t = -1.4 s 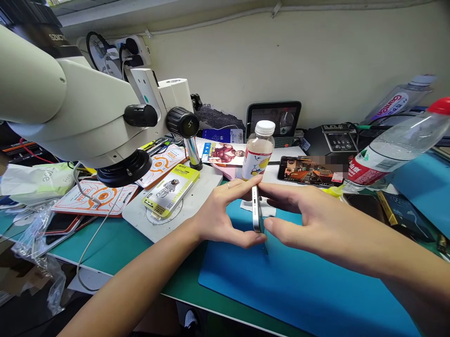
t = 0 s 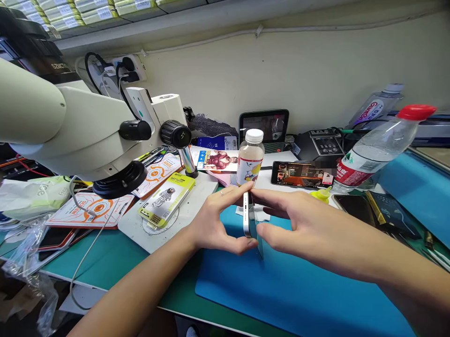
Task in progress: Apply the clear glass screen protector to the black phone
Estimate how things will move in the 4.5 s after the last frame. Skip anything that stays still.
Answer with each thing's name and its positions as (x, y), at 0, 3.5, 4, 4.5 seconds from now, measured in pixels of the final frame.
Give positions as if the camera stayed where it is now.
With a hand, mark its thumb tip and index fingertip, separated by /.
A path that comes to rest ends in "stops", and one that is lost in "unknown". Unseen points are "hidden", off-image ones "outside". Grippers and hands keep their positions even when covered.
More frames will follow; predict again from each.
left hand: (256, 242)/(259, 182) (251, 242)/(256, 193) (251, 241)/(252, 196) (241, 235)/(241, 196)

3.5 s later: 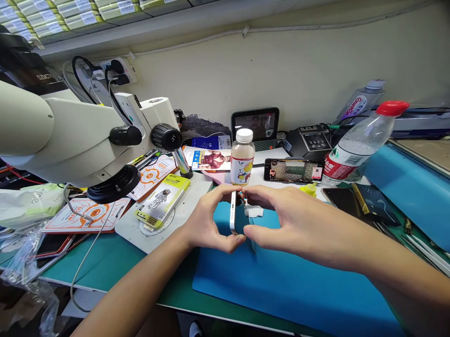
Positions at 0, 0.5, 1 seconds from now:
left hand: (242, 237)/(245, 190) (242, 236)/(242, 193) (233, 231)/(232, 194)

